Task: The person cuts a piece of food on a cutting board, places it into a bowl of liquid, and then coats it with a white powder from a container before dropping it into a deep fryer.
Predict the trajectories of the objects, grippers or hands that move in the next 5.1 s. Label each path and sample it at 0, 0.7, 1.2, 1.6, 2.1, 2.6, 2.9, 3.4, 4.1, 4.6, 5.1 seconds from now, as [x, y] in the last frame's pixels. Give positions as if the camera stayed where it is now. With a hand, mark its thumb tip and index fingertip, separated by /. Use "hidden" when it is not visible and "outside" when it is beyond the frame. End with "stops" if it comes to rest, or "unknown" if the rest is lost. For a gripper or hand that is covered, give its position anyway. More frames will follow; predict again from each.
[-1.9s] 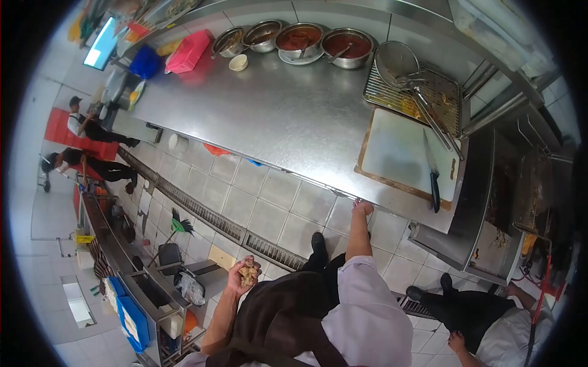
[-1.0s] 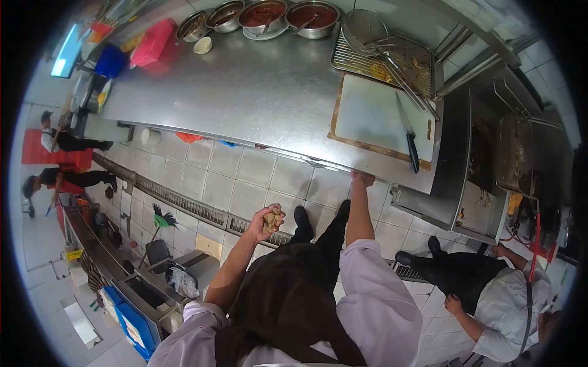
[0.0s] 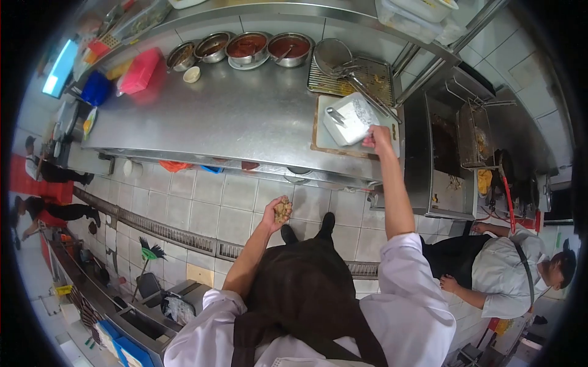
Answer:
handful of raw meat pieces: [283, 211] [258, 235] [260, 238] [272, 221] [290, 211] [291, 207] [291, 204] [292, 200] [293, 203] [287, 202] [291, 212]
steel bowl of batter: [300, 170] [297, 172] [295, 174] [297, 186] [284, 212] [277, 205] [269, 208] [274, 204] [278, 204] [275, 202] [280, 206]
left hand: [279, 194]/[285, 195] [257, 218]/[262, 218] [252, 223]/[259, 222] [267, 208]/[274, 207] [286, 211]/[288, 214] [290, 210]/[284, 198] [283, 207]/[282, 194] [291, 213]/[291, 193] [288, 198]/[295, 192] [285, 210]/[283, 192] [299, 206]/[302, 200]
right hand: [370, 125]/[368, 128] [305, 174]/[313, 173] [302, 170]/[308, 165] [307, 187]/[309, 180] [303, 210]/[303, 196] [295, 199]/[291, 190] [292, 200]/[289, 190] [296, 200]/[295, 189] [304, 201]/[301, 191] [301, 200]/[299, 191] [303, 203]/[306, 196]

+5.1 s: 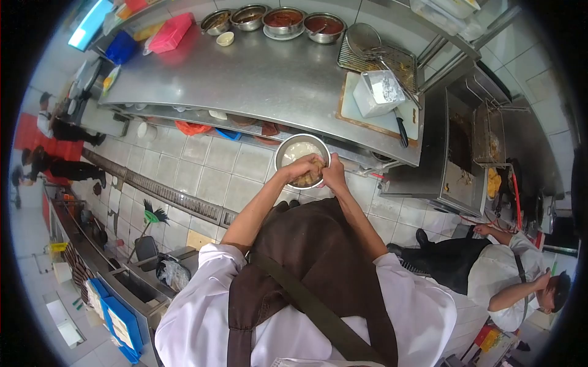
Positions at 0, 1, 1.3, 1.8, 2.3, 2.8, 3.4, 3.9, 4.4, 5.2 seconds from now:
handful of raw meat pieces: [310, 174] [367, 119] [382, 96] [383, 98] [383, 98] [382, 97] [378, 101] stops
steel bowl of batter: [302, 161] [354, 145] [362, 139] [362, 137] [365, 135] [368, 137] [351, 156] [323, 166] [318, 152] hidden
left hand: [321, 165]/[323, 161] [384, 105]/[384, 110] [387, 87]/[388, 74] [360, 149]/[362, 134] [374, 152]/[377, 151] [393, 96]/[393, 86] [310, 155]/[309, 150] [256, 253]/[258, 253] [243, 293]/[244, 293] [231, 231]/[230, 228]
right hand: [323, 164]/[327, 157] [374, 154]/[375, 145] [383, 149]/[384, 141] [384, 146]/[384, 138] [385, 143]/[386, 135] [390, 145]/[389, 137] [371, 161]/[369, 153] [337, 169]/[339, 165] [323, 148]/[328, 144] [319, 155]/[320, 156]

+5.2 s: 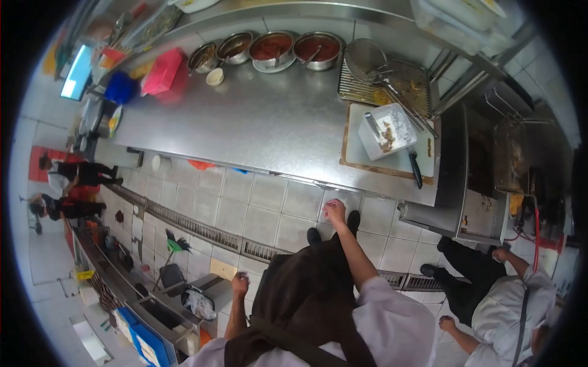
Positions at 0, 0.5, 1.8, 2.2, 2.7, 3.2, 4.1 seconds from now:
clear plastic flour container: [387, 131] [387, 131] [401, 133] [399, 137] [404, 136] [399, 133] [403, 141]
small metal tongs: [372, 124] hidden hidden hidden hidden [394, 130] [402, 131]
left hand: [245, 275]/[245, 271] [349, 159]/[343, 145] [391, 139]/[384, 129] [382, 140]/[377, 128] [384, 141]/[382, 134] [382, 139]/[379, 134] [385, 148]/[382, 143]
right hand: [327, 200]/[328, 200] [367, 118]/[364, 103] [406, 139]/[407, 136] [408, 132]/[407, 132] [401, 134]/[401, 134] [412, 139]/[411, 137] [420, 138]/[418, 137]

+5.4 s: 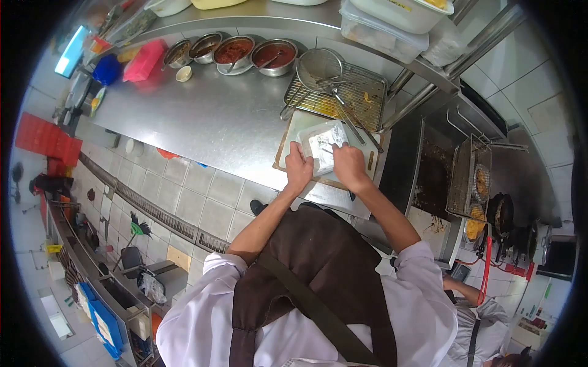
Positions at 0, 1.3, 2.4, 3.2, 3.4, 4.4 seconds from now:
small metal tongs: [330, 147] hidden hidden hidden [319, 156] [334, 156]
left hand: [308, 154]/[302, 149] [307, 155]/[302, 149] [313, 150]/[311, 141] [310, 145]/[307, 137] stops
right hand: [339, 154]/[338, 151] [337, 157]/[337, 154] [330, 163]/[331, 163] [328, 162]/[331, 162] [326, 164]/[329, 163] [333, 167]/[338, 166]

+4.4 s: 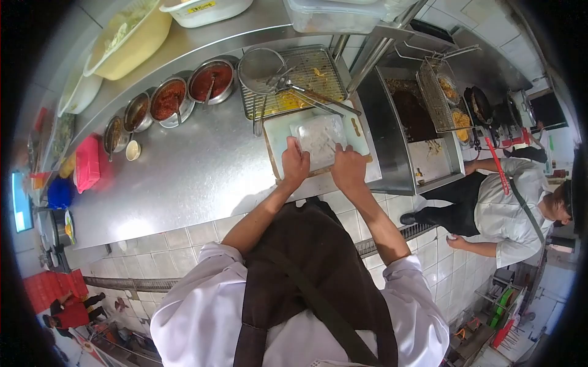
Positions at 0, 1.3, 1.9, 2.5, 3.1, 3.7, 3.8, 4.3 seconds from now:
small metal tongs: [332, 145] [322, 138] stops
left hand: [303, 148]/[298, 142] [301, 143]/[297, 135] stops
right hand: [338, 156]/[340, 152] [330, 146]/[331, 141] [328, 146]/[329, 143] [326, 139]/[330, 136] [329, 145]/[331, 141] [328, 142]/[331, 142] [332, 146]/[334, 147] [324, 143]/[326, 143]

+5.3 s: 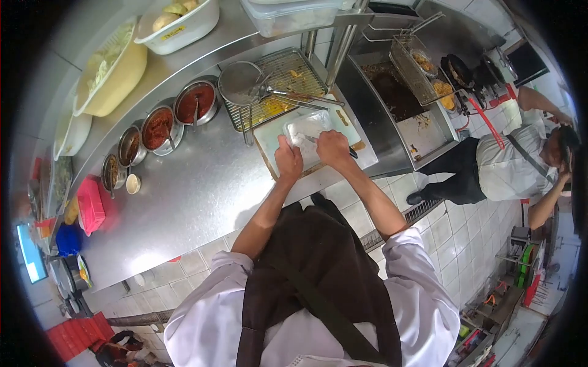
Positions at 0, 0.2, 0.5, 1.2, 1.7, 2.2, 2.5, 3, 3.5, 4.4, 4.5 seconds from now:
clear plastic flour container: [308, 133] [313, 133] [327, 129] [386, 107] [381, 115] [383, 115] [386, 115] [394, 116] [395, 113] [392, 98] [390, 98]
small metal tongs: [311, 139] [313, 141] [327, 136] [424, 113] [425, 116] [425, 118] [430, 121] [398, 124] [410, 121] [429, 113] [427, 117]
flour-coated meat piece: hidden hidden hidden [413, 98] [420, 110] hidden hidden hidden hidden hidden hidden
left hand: [292, 144]/[289, 140] [296, 144]/[294, 142] [309, 139]/[306, 137] [370, 106]/[368, 100] [366, 116]/[364, 111] [369, 116]/[366, 111] [370, 116]/[368, 111] [380, 116]/[378, 111] [382, 112]/[380, 107] [378, 97]/[375, 94] [376, 98]/[374, 95]
right hand: [317, 140]/[325, 141] [319, 142]/[327, 144] [333, 137]/[339, 140] [434, 119]/[430, 123] [428, 118]/[428, 123] [428, 122]/[429, 125] [436, 129]/[438, 129] [407, 130]/[408, 129] [418, 125]/[419, 125] [435, 118]/[432, 121] [431, 120]/[429, 123]

